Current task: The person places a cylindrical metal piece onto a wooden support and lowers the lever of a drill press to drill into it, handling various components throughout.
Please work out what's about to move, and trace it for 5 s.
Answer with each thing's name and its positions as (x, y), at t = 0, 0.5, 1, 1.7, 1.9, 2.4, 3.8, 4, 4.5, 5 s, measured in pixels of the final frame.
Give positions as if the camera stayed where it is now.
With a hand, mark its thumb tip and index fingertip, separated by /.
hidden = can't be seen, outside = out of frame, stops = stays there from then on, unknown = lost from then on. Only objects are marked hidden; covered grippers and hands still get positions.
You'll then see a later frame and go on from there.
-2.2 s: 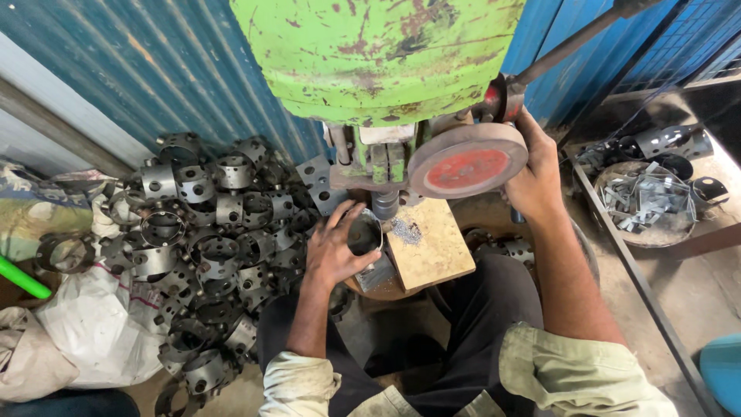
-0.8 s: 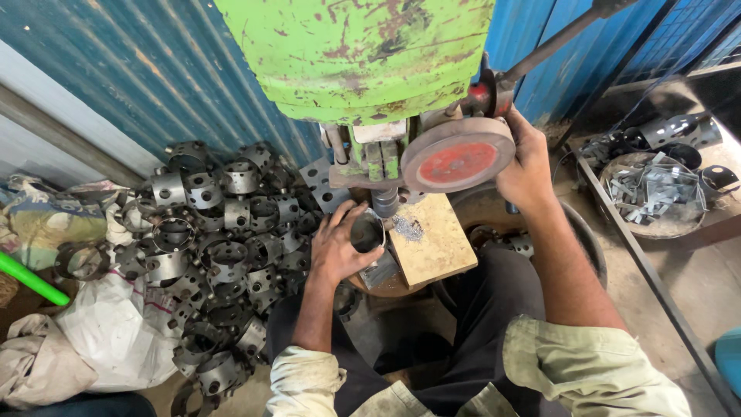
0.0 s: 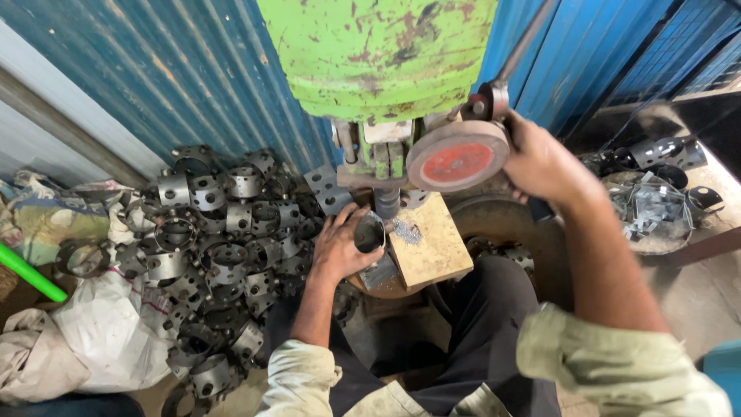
drill press feed lever: (496, 102) (498, 102) (498, 103) (503, 105) (505, 107) stops
right hand: (495, 154)/(488, 134) (485, 146)/(499, 136) (480, 146)/(488, 133) (490, 149)/(497, 126) (489, 156)/(499, 112) (481, 152)/(486, 128) (488, 151)/(484, 135) (486, 149)/(485, 134) (484, 154)/(483, 132) (490, 153)/(485, 139)

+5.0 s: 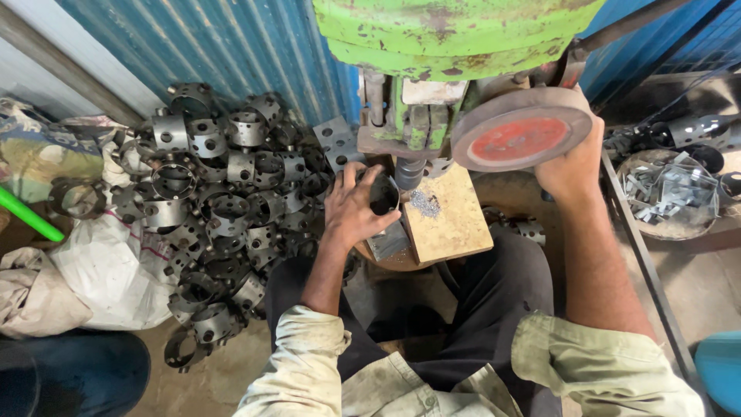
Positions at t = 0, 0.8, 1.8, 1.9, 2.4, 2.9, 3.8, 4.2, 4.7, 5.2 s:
drill press feed lever: (572, 65) (562, 59) (573, 49) (574, 49) (575, 55) (577, 61) (578, 60) (579, 56) (580, 57) (572, 49)
right hand: (538, 119)/(534, 102) (538, 113)/(554, 67) (531, 96)/(571, 38) (533, 97)/(574, 37) (530, 73)/(573, 40) (521, 89)/(574, 40) (529, 82)/(572, 50) (522, 80)/(575, 48) (522, 78)/(577, 36) (520, 73)/(572, 38)

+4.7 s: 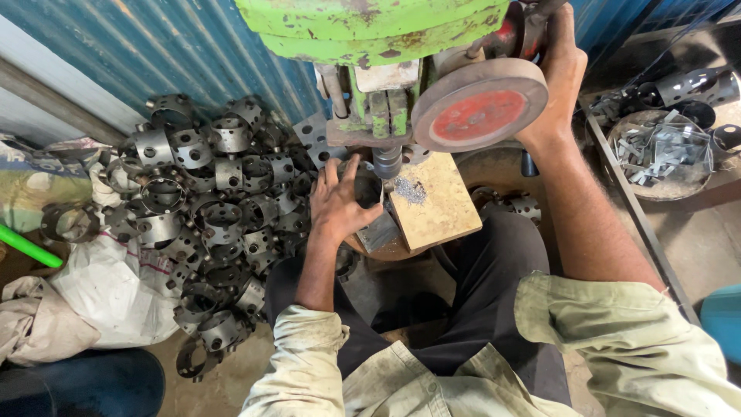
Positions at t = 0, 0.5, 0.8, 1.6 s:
drill press feed lever: (534, 29) (526, 22) (525, 28) (507, 40)
right hand: (479, 57)/(528, 8) (477, 52)/(525, 11) (473, 56)/(520, 11) (492, 86)/(513, 25)

